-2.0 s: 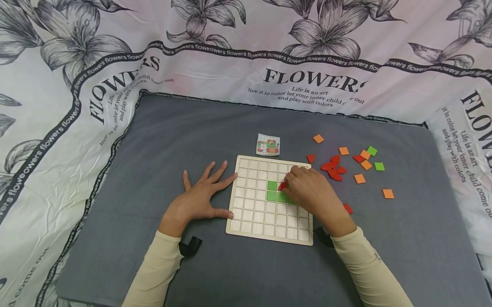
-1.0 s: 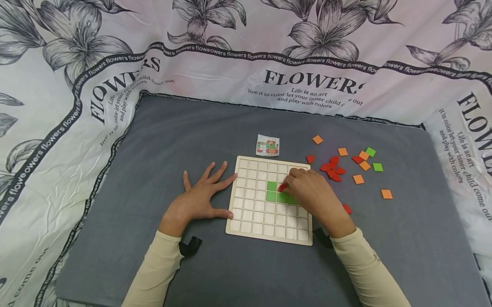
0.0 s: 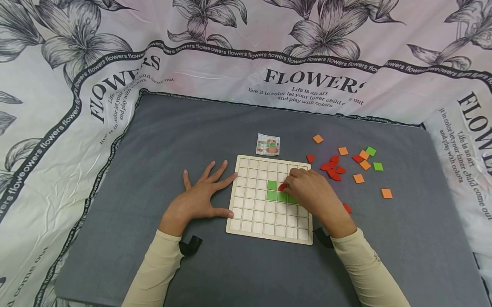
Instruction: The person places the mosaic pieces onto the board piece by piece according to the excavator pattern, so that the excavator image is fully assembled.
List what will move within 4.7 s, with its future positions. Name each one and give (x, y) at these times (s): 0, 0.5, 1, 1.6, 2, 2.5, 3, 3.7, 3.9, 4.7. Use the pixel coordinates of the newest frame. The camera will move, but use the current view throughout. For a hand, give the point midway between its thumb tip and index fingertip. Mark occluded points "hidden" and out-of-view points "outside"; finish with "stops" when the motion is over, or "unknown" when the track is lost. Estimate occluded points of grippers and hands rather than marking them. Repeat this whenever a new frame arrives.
red quarter-circle tile: (347, 208) (347, 208) (347, 208) (347, 208) (347, 208) (347, 208) (345, 208) (345, 208) (345, 209) (325, 202)
right hand: (291, 188) (290, 189) (293, 188) (310, 182) (326, 182) (346, 193) (351, 206) (349, 209) (349, 210) (326, 203)

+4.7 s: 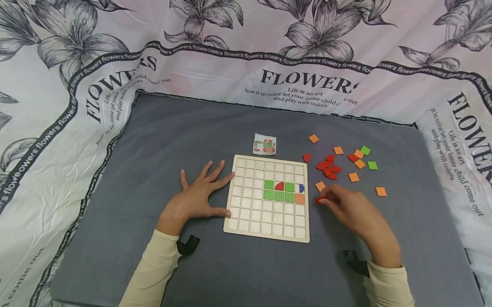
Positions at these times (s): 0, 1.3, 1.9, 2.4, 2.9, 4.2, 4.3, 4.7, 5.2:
red quarter-circle tile: (321, 200) (271, 203) stops
right hand: (322, 201) (278, 204) (273, 206) (273, 206) (273, 207) (288, 197) (293, 195) (314, 187) (327, 186)

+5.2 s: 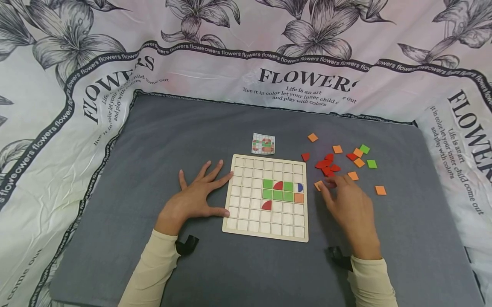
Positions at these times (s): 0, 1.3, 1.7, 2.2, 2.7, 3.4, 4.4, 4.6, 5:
orange square tile: (318, 185) (315, 187) (314, 185) (293, 193) (280, 205) (278, 206) stops
right hand: (326, 185) (321, 188) (318, 187) (298, 195) (284, 206) (281, 209) stops

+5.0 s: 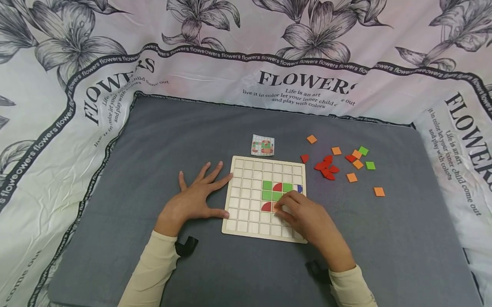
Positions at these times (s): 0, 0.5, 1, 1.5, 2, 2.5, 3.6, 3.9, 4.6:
orange square tile: (352, 177) (352, 177) (352, 177) (352, 177) (351, 178) (351, 178) (345, 177) (332, 177) (301, 195)
right hand: (281, 211) (302, 196) (330, 180) (350, 174) (357, 176) (354, 178) (348, 178) (337, 179) (307, 196)

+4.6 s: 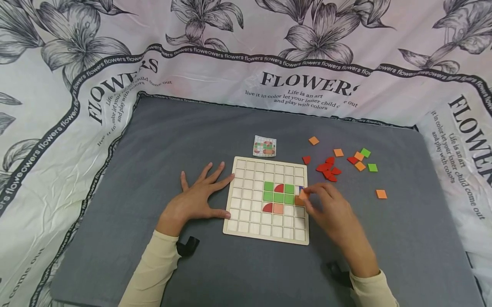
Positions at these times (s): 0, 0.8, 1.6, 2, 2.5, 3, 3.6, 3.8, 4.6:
orange square tile: (303, 196) (290, 208) stops
right hand: (309, 197) (293, 210) (292, 212) (292, 212) (292, 212) (296, 207) (321, 171) (320, 165) (310, 162)

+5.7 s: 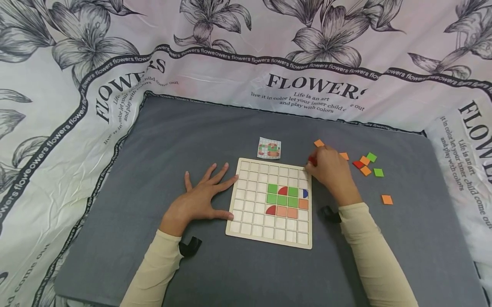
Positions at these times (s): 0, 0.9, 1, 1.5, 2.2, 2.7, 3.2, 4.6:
red quarter-circle tile: (312, 159) (315, 176) (316, 182) (315, 205) (307, 214) (304, 214) stops
right hand: (314, 164) (317, 181) (318, 185) (317, 206) (310, 216) (308, 217) (306, 217) (323, 205)

